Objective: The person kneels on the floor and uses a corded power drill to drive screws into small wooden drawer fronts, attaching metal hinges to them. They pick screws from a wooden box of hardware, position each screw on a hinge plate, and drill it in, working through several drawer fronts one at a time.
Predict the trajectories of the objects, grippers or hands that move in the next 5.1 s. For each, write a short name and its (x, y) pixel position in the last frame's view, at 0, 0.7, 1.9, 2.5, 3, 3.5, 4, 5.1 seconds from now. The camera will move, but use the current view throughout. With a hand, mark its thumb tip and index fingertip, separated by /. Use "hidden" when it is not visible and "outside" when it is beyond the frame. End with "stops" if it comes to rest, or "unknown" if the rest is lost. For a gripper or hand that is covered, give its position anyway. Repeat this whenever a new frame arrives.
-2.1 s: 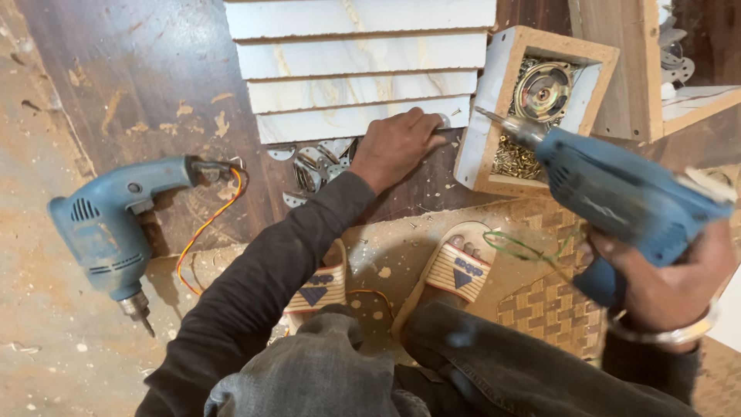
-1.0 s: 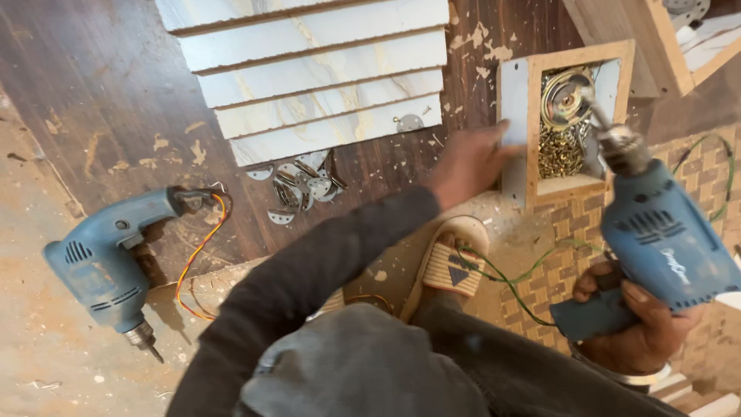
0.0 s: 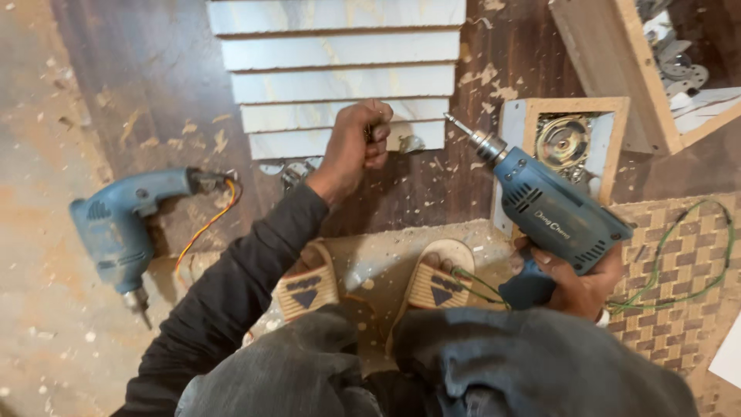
blue DongCheng drill with green cord: (556, 211) (506, 226) (544, 218) (556, 216) (547, 204) (538, 238) (503, 242) (508, 242)
half-round metal hinge plate: (411, 144) (411, 144) (411, 144) (425, 140) (430, 139) (422, 141) stops
handful of small brass screws: (370, 133) hidden hidden hidden hidden hidden (380, 186) (384, 182)
left hand: (375, 119)/(383, 130) (374, 137)/(386, 142) (417, 167)/(399, 170) (406, 153)/(411, 143) (405, 149)/(413, 142) (383, 138)/(390, 146) (387, 156)/(404, 151) (398, 148)/(409, 155)
right hand: (543, 249)/(579, 212) (498, 264)/(531, 220) (543, 254)/(532, 224) (550, 247)/(575, 207) (542, 231)/(570, 181) (532, 268)/(556, 223) (502, 275)/(526, 223) (504, 277)/(536, 224)

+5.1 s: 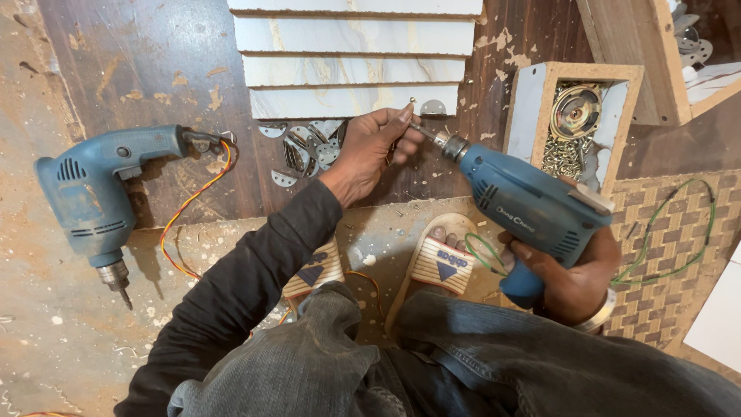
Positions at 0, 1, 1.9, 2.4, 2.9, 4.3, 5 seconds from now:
blue DongCheng drill with green cord: (530, 206) (553, 138) (569, 98) (593, 101) (534, 138) (505, 154) (552, 155)
left hand: (407, 114)/(417, 123) (427, 126)/(454, 102) (423, 122)/(424, 113) (414, 125)/(422, 114) (413, 124)/(423, 114) (415, 126)/(424, 111) (417, 118)/(414, 113)
right hand: (526, 242)/(559, 186) (543, 171)/(580, 99) (594, 141)/(599, 63) (608, 137)/(612, 75) (556, 167)/(548, 88) (559, 191)/(511, 116) (548, 197)/(583, 119)

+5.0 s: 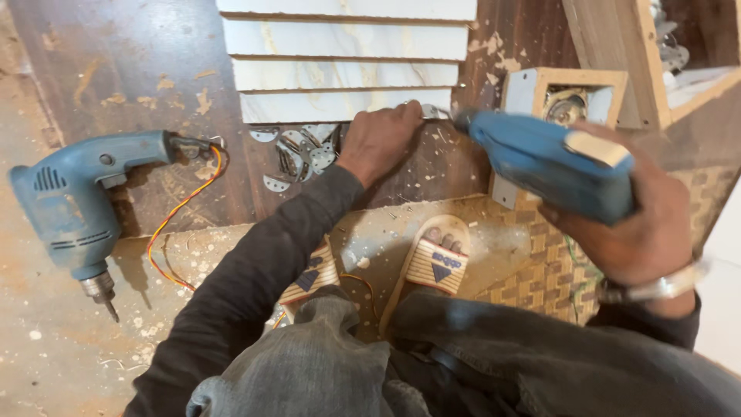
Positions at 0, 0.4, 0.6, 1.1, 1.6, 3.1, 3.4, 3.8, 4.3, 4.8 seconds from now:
blue DongCheng drill with green cord: (546, 162) (534, 188) (523, 189) (526, 185) (513, 188) (540, 153) (525, 147) (503, 152) (494, 147) (502, 128)
handful of small brass screws: hidden (376, 126) (377, 132) (376, 141) (371, 134) hidden hidden hidden hidden (385, 131)
left hand: (410, 121)/(407, 116) (372, 106)/(383, 105) (385, 95)/(406, 107) (380, 114)/(400, 122) (381, 104)/(392, 112) (420, 114)/(438, 103) (405, 122)/(429, 107) (406, 110)/(418, 100) (381, 101)/(400, 97) (380, 102)/(397, 104)
right hand: (542, 203)/(578, 128) (526, 232)/(542, 193) (524, 232)/(540, 187) (519, 227)/(537, 186) (512, 232)/(534, 179) (534, 193)/(563, 137) (524, 184)/(551, 116) (517, 187)/(526, 114) (526, 187)/(515, 109) (533, 156)/(521, 92)

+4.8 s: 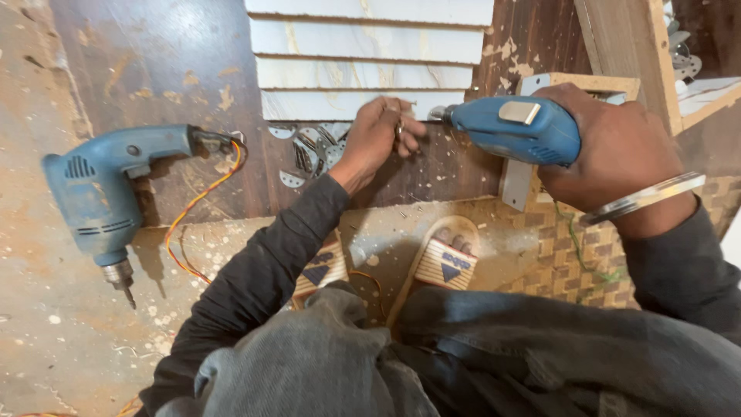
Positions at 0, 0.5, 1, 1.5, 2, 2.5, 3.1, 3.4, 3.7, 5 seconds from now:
blue DongCheng drill with green cord: (515, 130) (530, 159) (490, 172) (489, 176) (477, 177) (483, 145) (469, 158) (458, 156) (436, 149) (419, 132)
handful of small brass screws: (398, 132) (378, 137) (365, 132) (356, 136) (352, 137) hidden hidden hidden hidden hidden
left hand: (395, 103)/(411, 106) (378, 105)/(402, 110) (360, 106)/(373, 104) (358, 104)/(368, 111) (346, 100)/(361, 110) (296, 137)/(309, 143) (337, 165)/(334, 158) (305, 129)/(299, 126) (304, 118)/(294, 112) (304, 116)/(299, 110)
right hand: (545, 159)/(535, 95) (526, 196)/(558, 131) (485, 213)/(508, 157) (488, 220)/(510, 163) (477, 218)/(503, 157) (477, 189)/(486, 153) (460, 200)/(471, 167) (451, 198)/(465, 168) (441, 191)/(457, 145) (434, 169)/(442, 113)

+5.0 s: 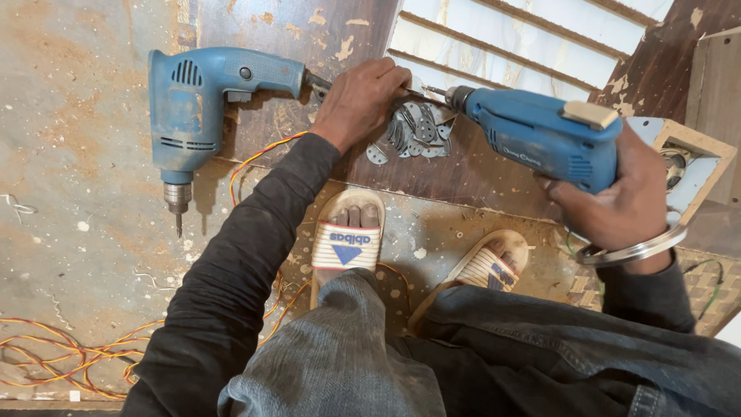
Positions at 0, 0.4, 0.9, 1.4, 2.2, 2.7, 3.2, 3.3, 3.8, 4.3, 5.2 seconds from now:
blue DongCheng drill with green cord: (542, 137) (525, 93) (500, 96) (498, 107) (551, 105) (556, 108) (558, 113) (556, 110) (550, 116) (543, 120) (520, 116)
handful of small brass screws: hidden hidden hidden hidden (381, 79) (376, 81) (365, 72) (363, 67) (374, 83) (380, 86) hidden
left hand: (400, 90)/(399, 82) (400, 93)/(399, 86) (395, 96)/(401, 89) (393, 95)/(403, 83) (379, 44)/(399, 40) (383, 43)/(400, 39) (376, 39)/(390, 31) (373, 38)/(389, 31) (390, 47)/(402, 43) (393, 47)/(404, 53) (395, 92)/(415, 74)
right hand: (546, 178)/(574, 125) (562, 143)/(563, 49) (548, 139)/(523, 50) (563, 159)/(539, 69) (557, 153)/(587, 81) (558, 165)/(589, 94) (555, 166)/(590, 95) (554, 166)/(589, 98) (549, 169)/(583, 103) (545, 176)/(575, 107) (541, 161)/(553, 91)

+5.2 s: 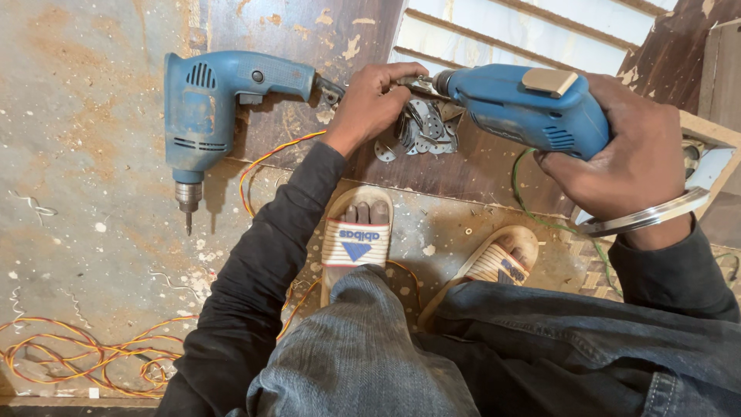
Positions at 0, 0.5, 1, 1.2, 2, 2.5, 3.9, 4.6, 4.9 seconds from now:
blue DongCheng drill with green cord: (527, 109) (522, 107) (493, 96) (480, 91) (486, 83) (554, 114) (568, 125) (592, 114) (573, 105)
left hand: (402, 90)/(421, 71) (402, 90)/(419, 72) (392, 83)/(410, 69) (356, 52)/(375, 44) (379, 50)/(395, 47) (395, 60)/(413, 50) (393, 112)/(385, 108) (410, 61)/(410, 54) (416, 54)/(417, 38)
right hand: (549, 154)/(560, 83) (546, 152)/(555, 70) (536, 139)/(522, 51) (529, 129)/(510, 46) (550, 107)/(511, 39) (556, 162)/(596, 89) (552, 174)/(585, 149) (583, 164)/(620, 114) (574, 153)/(608, 84)

